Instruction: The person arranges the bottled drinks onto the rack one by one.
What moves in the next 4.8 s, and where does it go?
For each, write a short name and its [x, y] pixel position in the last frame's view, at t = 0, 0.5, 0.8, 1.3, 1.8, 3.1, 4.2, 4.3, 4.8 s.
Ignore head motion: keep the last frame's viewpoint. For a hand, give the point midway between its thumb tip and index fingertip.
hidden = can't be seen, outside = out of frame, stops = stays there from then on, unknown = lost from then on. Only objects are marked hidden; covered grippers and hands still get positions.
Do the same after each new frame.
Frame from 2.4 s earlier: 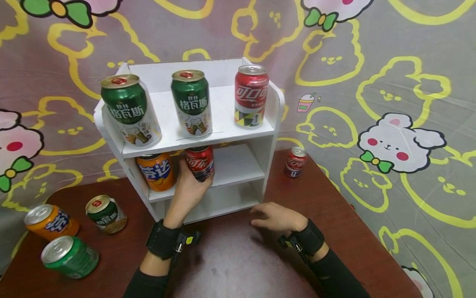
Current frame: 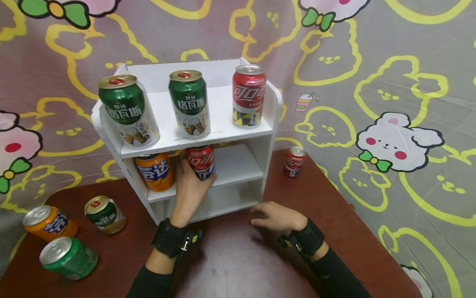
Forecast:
left hand: [200, 163] [198, 163] [199, 164] [201, 163] [199, 165] [129, 240] [61, 272] [59, 266] [67, 251]

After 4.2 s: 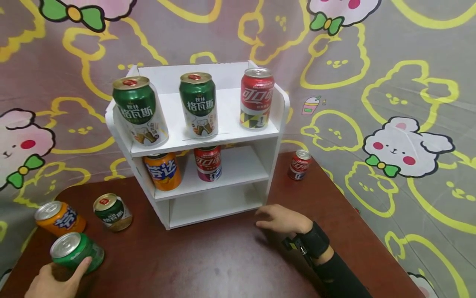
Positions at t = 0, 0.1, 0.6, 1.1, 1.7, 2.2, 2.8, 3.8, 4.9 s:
green Sprite can: [77, 253] [77, 253] [78, 253] [81, 255] [99, 257] [134, 242] [197, 215] [241, 177] [247, 162]
left hand: [70, 267] [68, 260] [76, 246] [79, 247] [100, 246] [140, 228] [200, 202] [244, 170] [248, 148]

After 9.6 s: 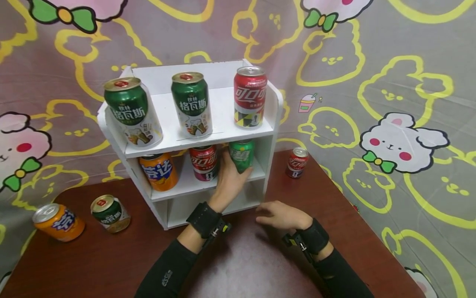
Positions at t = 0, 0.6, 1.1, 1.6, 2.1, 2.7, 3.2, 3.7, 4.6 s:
left hand: [242, 158] [240, 156] [240, 156] [239, 159] [237, 173] [227, 216] [191, 242] [164, 235] [163, 233]
right hand: [256, 217] [256, 217] [255, 217] [256, 217] [255, 218] [256, 217] [268, 209] [297, 179] [298, 155]

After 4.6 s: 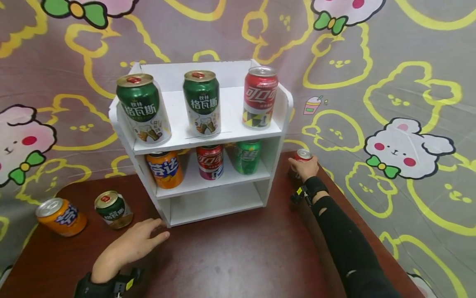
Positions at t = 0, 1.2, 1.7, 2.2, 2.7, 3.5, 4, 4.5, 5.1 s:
red Coca-Cola can: [300, 163] [293, 191] [281, 200] [266, 203] [250, 203] [234, 205] [226, 201] [222, 198] [217, 198]
right hand: [302, 157] [291, 189] [278, 200] [262, 204] [247, 202] [229, 203] [220, 200] [215, 196] [212, 200]

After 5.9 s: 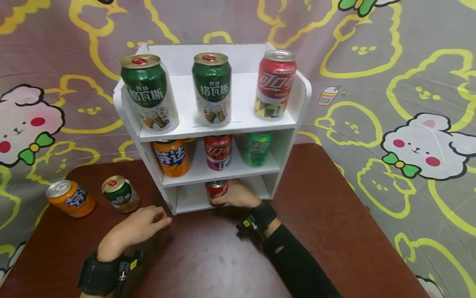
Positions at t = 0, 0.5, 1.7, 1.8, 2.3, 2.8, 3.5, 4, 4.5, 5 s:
red Coca-Cola can: [217, 191] [209, 191] [195, 191] [195, 191] [194, 191] [193, 192] [187, 194] stops
right hand: [212, 194] [202, 191] [190, 188] [190, 188] [189, 187] [188, 189] [183, 190] [179, 191] [178, 191] [188, 192]

